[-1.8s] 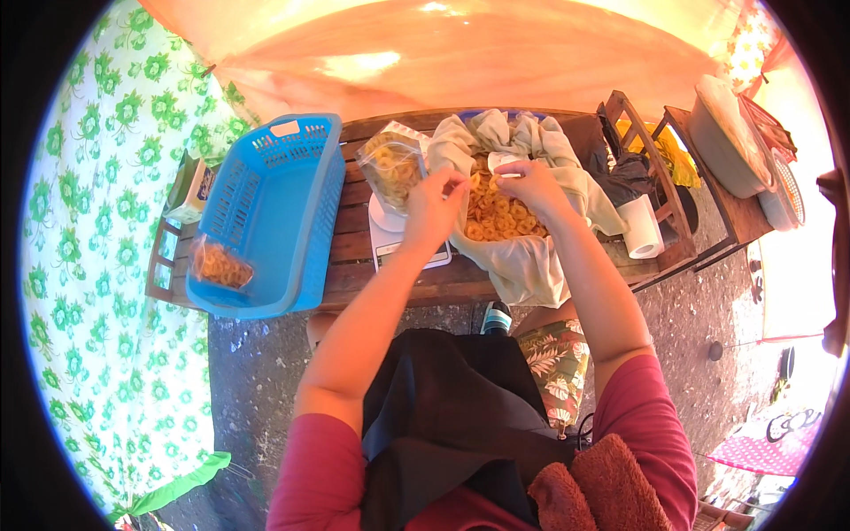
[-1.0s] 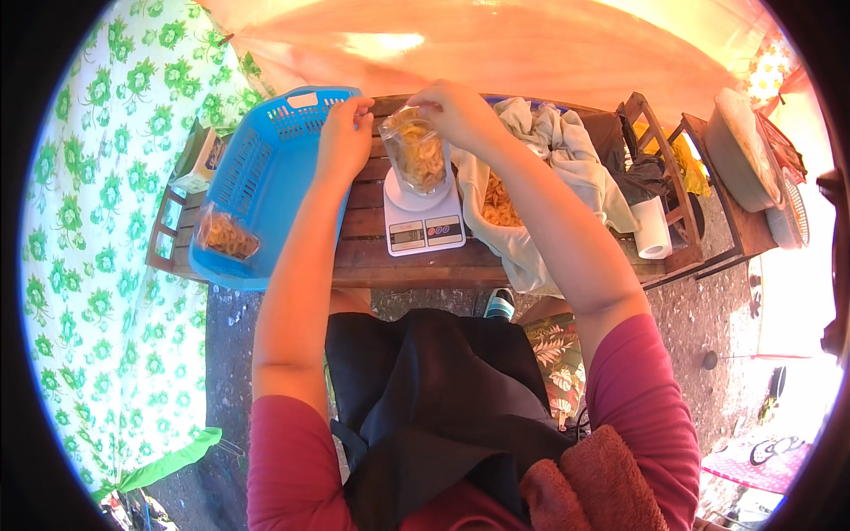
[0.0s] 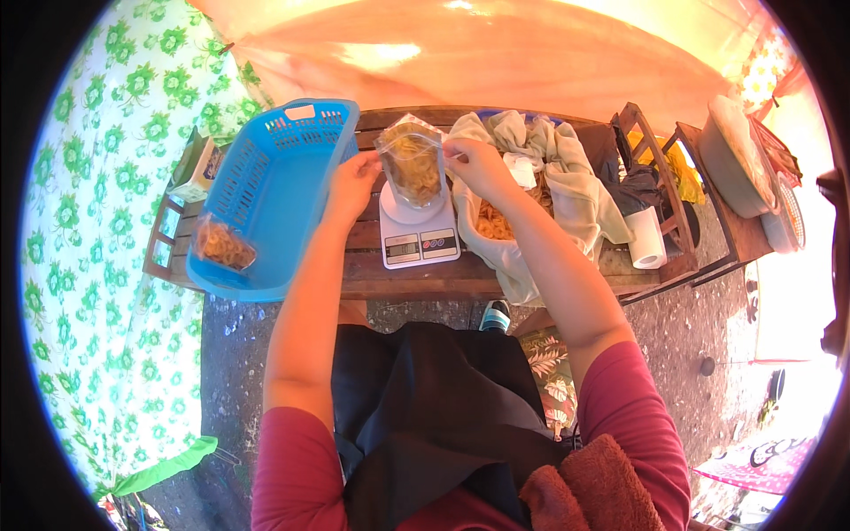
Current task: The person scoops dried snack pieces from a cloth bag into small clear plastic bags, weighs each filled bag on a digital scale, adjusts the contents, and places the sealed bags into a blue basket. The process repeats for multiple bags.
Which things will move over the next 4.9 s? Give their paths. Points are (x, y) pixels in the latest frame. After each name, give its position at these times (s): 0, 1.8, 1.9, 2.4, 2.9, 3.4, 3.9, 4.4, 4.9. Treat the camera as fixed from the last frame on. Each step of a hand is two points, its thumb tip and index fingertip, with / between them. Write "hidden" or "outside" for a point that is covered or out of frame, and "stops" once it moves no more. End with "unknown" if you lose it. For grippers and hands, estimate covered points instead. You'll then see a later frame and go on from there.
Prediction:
clear pouch filled with snacks: (413, 163) (248, 165) (253, 171) (243, 191) (245, 205) (239, 208) (238, 213) (235, 205) (235, 205)
left hand: (379, 164)/(379, 156) (231, 140)/(227, 148) (237, 151)/(232, 159) (236, 183)/(231, 184) (224, 191)/(219, 192) (219, 197)/(214, 197) (225, 188)/(213, 173) (301, 145)/(293, 131) (426, 155)/(419, 149)
right hand: (447, 161)/(444, 153) (288, 114)/(286, 105) (309, 124)/(307, 114) (424, 142)/(422, 132) (469, 156)/(464, 147) (497, 166)/(493, 160) (491, 228)/(483, 215) (532, 207)/(526, 200) (626, 151)/(628, 149)

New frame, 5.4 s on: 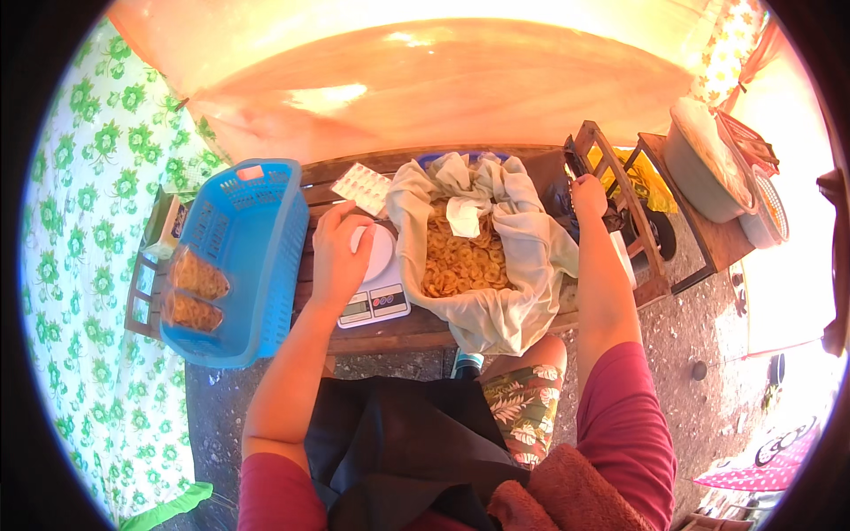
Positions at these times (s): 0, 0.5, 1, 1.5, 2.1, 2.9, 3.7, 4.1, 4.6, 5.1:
empty clear and silver pouch: hidden hidden (589, 184) (612, 177) (380, 235) (383, 211) (325, 244) (302, 244) stops
left hand: (370, 230)/(367, 225) (367, 257)/(364, 250) (416, 266)/(415, 257) (431, 264)/(427, 250) (380, 230)/(387, 218) (366, 215)/(367, 202) (309, 236)/(317, 223) (293, 243)/(298, 230) (302, 238)/(310, 236) (306, 245)/(314, 242)
right hand: (573, 181)/(577, 183) (568, 180)/(570, 181) (612, 155)/(619, 154) (625, 156)/(627, 154) (393, 226)/(384, 208) (374, 245)/(373, 186) (326, 252)/(316, 213) (311, 246)/(294, 223) (316, 250)/(308, 211) (321, 251)/(306, 220)

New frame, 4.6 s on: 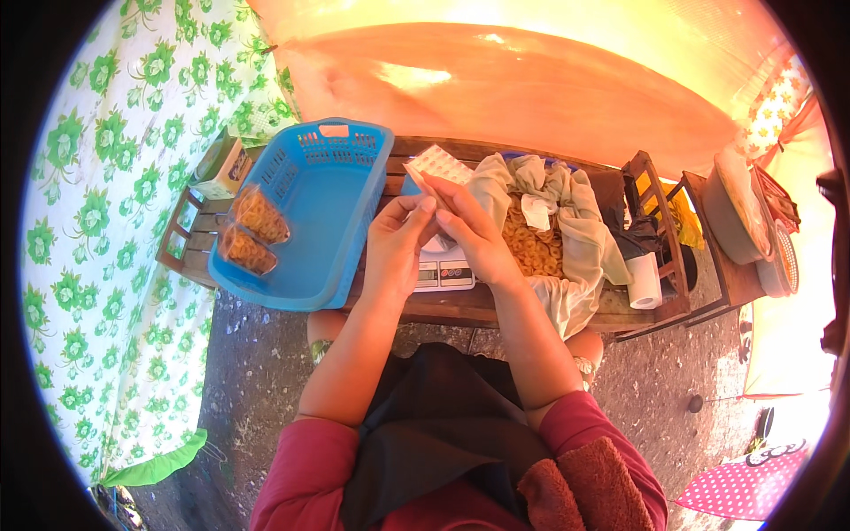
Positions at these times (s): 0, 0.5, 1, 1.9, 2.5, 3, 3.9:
empty clear and silver pouch: (428, 199) (427, 202) (432, 211) (428, 210) (432, 200) (436, 208) (448, 203)
left hand: (423, 201)/(428, 201) (427, 207)/(433, 206) (432, 210)/(438, 209) (433, 212)/(437, 208) (441, 216)/(439, 219) (443, 208)/(443, 212) (458, 204)/(454, 220)
right hand: (439, 213)/(429, 178) (443, 215)/(427, 186) (451, 214)/(436, 194) (448, 218)/(437, 198) (456, 218)/(449, 202) (456, 218)/(453, 211) (476, 184)/(479, 181)

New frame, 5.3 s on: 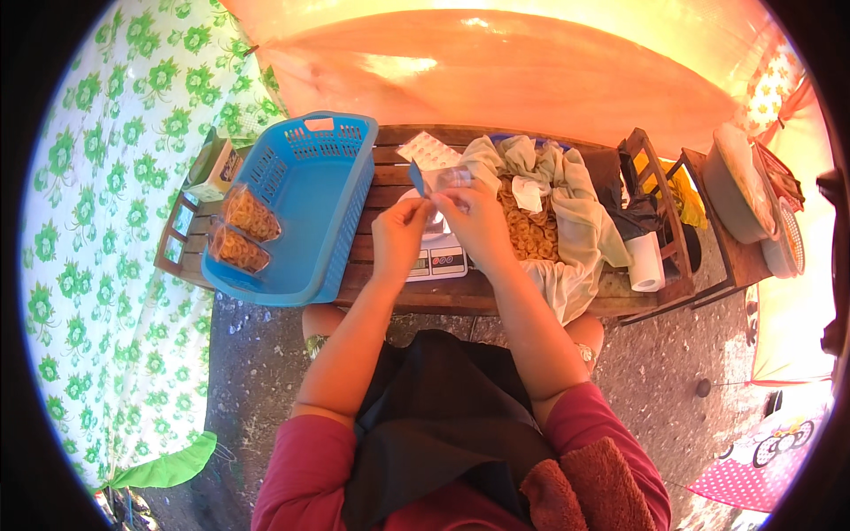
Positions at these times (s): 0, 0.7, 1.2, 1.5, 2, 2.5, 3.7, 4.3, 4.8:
empty clear and silver pouch: (438, 187) (404, 200) (401, 198) (403, 197) (406, 185) (411, 179) (421, 182) (446, 195) (455, 206)
left hand: (429, 204)/(430, 204) (401, 190)/(406, 186) (400, 197)/(408, 188) (401, 199)/(409, 193) (405, 197)/(409, 197) (413, 203)/(401, 198) (373, 195)/(370, 203) (392, 211)/(399, 209) (398, 217)/(400, 219)
right hand: (438, 201)/(442, 195) (414, 203)/(409, 198) (416, 201)/(411, 200) (416, 197)/(413, 198) (424, 189)/(429, 182) (424, 202)/(425, 188) (465, 183)/(466, 174) (496, 177)/(492, 178) (501, 186)/(498, 188)

